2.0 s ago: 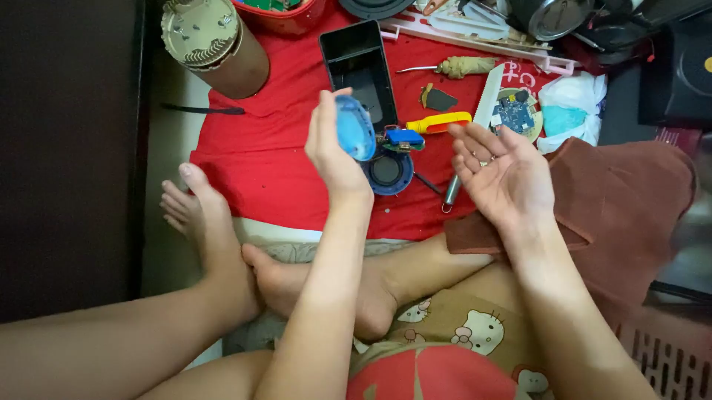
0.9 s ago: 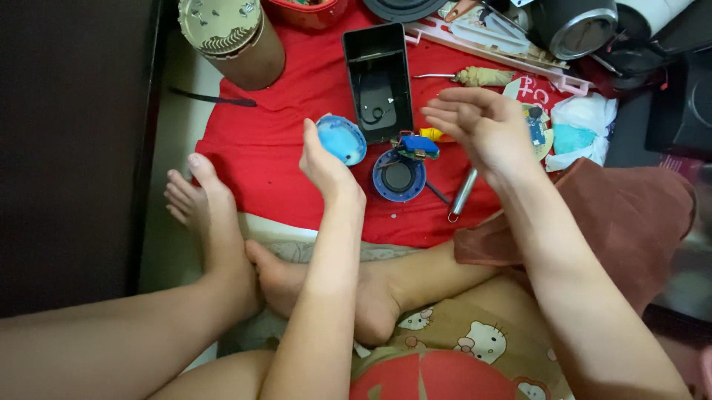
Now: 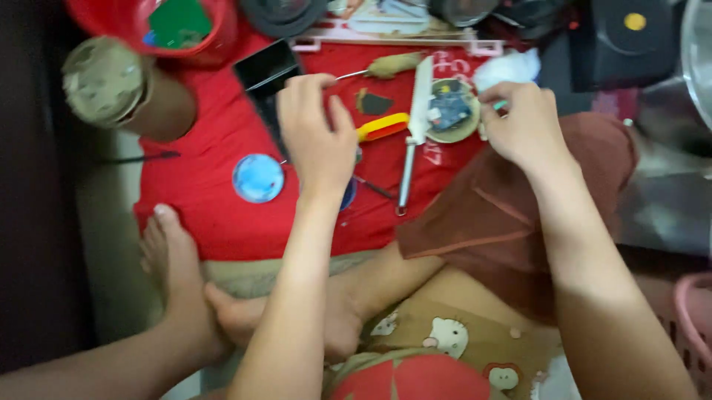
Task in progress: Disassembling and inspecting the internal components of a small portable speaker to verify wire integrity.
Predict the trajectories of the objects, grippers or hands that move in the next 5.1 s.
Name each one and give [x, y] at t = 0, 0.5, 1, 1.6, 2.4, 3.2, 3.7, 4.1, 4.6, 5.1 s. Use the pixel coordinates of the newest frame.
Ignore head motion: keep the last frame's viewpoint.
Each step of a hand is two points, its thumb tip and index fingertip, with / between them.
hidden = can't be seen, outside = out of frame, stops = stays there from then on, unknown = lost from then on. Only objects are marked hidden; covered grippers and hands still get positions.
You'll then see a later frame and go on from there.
beige round speaker part with blue circuit board: [451, 110] [451, 110] [436, 92] [440, 116] [430, 110] stops
knife with steel handle: [414, 131] [414, 131] [400, 123] [395, 130] stops
metal pick with cloth-wrapped handle: [389, 66] [389, 66] [380, 52] [368, 57] [376, 56] stops
left hand: [335, 105]/[335, 82] [409, 83]/[419, 60] [386, 90]/[373, 57] [415, 50]/[412, 48] [271, 78]/[272, 68] [249, 197]/[241, 172] [263, 197]/[273, 220] [276, 179]/[266, 174] [362, 138]/[372, 143] [382, 126]/[390, 120]
right hand: [490, 110]/[485, 103] [522, 89]/[520, 84] [443, 102]/[452, 48] [441, 148]/[451, 84] [428, 147]/[437, 83] [350, 200]/[354, 193] [339, 199]/[347, 197] [348, 198]/[347, 197] [371, 132]/[372, 122] [381, 123]/[382, 121]

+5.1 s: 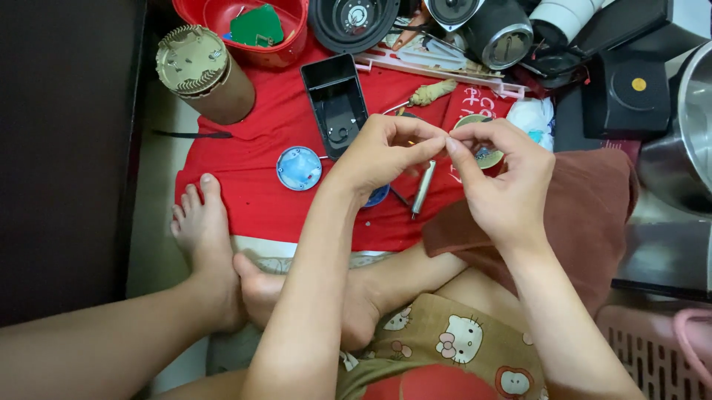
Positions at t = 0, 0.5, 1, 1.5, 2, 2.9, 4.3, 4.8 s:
round green circuit board with blue battery: [380, 154] [380, 154] [380, 154] [377, 157] [374, 153] [374, 156] [348, 179] [352, 198]
left hand: [442, 143]/[447, 140] [437, 147]/[436, 131] [318, 126]/[310, 115] [335, 157]/[337, 161] [347, 140]/[351, 142] [350, 150]/[349, 147] [323, 165]/[342, 179] [330, 201]/[343, 197]
right hand: [446, 138]/[448, 136] [440, 142]/[445, 135] [457, 164]/[461, 156] [398, 149]/[390, 169] [395, 148]/[388, 154] [394, 152]/[390, 161] [369, 179]/[356, 178] [391, 188]/[386, 185]

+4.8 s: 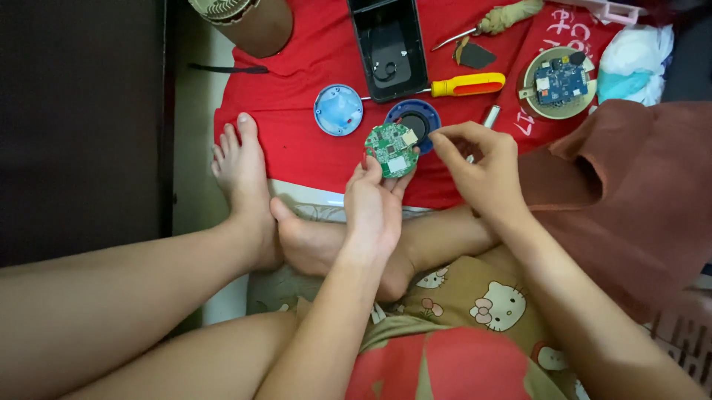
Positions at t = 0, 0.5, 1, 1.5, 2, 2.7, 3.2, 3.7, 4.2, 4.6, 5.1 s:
round green circuit board with blue battery: [392, 150] [395, 149] [398, 149] [401, 146] [403, 145] [374, 159] [367, 161] [371, 165] [386, 164] [391, 156] [395, 150]
left hand: [366, 152]/[381, 148] [371, 149]/[378, 138] [377, 149]/[381, 136] [365, 150]/[385, 142] [366, 156]/[383, 144] [344, 147]/[360, 157] [337, 155]/[351, 162] [341, 153]/[354, 153] [355, 151]/[368, 156] [356, 149]/[367, 155] [366, 143]/[369, 147]
right hand: [438, 139]/[432, 135] [423, 149]/[421, 147] [414, 149]/[415, 149] [426, 151]/[423, 147] [429, 143]/[425, 143] [409, 178]/[405, 174] [421, 159]/[426, 161] [406, 198]/[405, 189] [413, 179]/[406, 183] [404, 174]/[402, 198] [410, 162]/[408, 190]

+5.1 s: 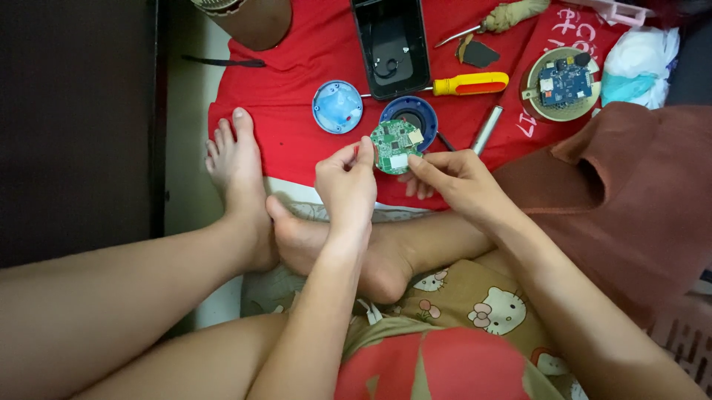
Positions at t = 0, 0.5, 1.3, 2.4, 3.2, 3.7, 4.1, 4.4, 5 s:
round green circuit board with blue battery: [396, 147] [404, 140] [407, 138] [420, 126] [407, 131] stops
left hand: [366, 140]/[370, 144] [367, 140]/[377, 149] [344, 129]/[347, 118] [363, 133]/[374, 121] [387, 140]/[388, 142] [385, 142]/[384, 141] [388, 143]/[385, 142] stops
right hand: [412, 160]/[408, 188] [423, 145]/[414, 163] [423, 145]/[417, 159] [443, 135]/[429, 144] [438, 127]/[420, 146] [453, 117]/[422, 140] [436, 131]/[426, 124] [421, 122]/[416, 110] [415, 119]/[421, 120]

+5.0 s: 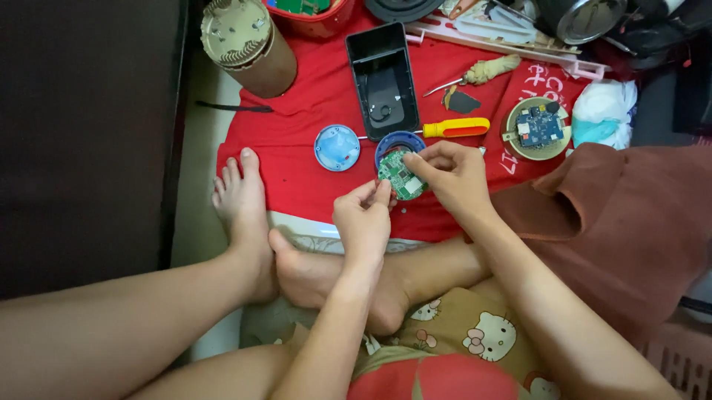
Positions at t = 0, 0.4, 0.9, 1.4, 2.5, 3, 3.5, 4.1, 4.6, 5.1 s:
left hand: [386, 181]/[386, 179] [384, 178]/[385, 177] [382, 182]/[385, 184] [371, 172]/[388, 179] stops

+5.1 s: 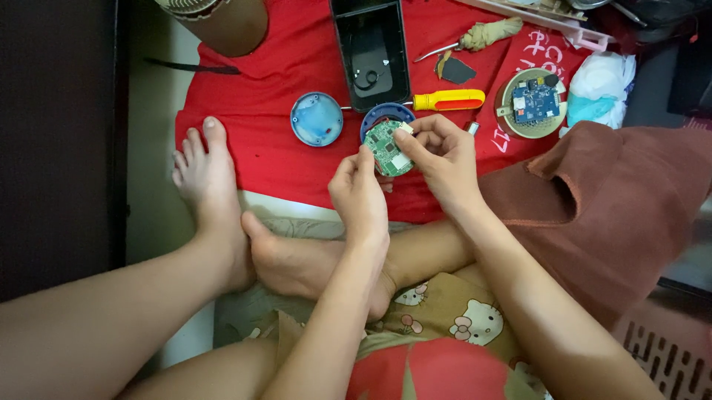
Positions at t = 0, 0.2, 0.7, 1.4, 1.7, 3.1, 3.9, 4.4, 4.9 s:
round green circuit board with blue battery: [389, 148] [390, 149] [388, 152] [336, 166] [334, 153] stops
yellow and red screwdriver: [449, 100] [449, 100] [449, 100] [449, 100] [449, 100] [441, 126] [461, 170] [469, 150] [469, 150]
metal pick with cloth-wrapped handle: [485, 34] [485, 34] [485, 34] [485, 34] [485, 34] [485, 34] [485, 34] [450, 73] [472, 82]
left hand: [362, 146]/[378, 159] [363, 147]/[378, 159] [363, 145]/[378, 161] [306, 161]/[322, 167] [317, 165]/[301, 157] [407, 197]/[406, 201] [409, 193]/[406, 199] [406, 193]/[404, 198] [409, 192]/[410, 198]
right hand: [397, 134]/[403, 133] [396, 134]/[404, 133] [402, 135]/[403, 135] [448, 192]/[455, 196] [454, 213]/[461, 217] [445, 147]/[460, 122] [447, 168]/[482, 187] [454, 83]/[461, 53] [454, 97]/[463, 71]

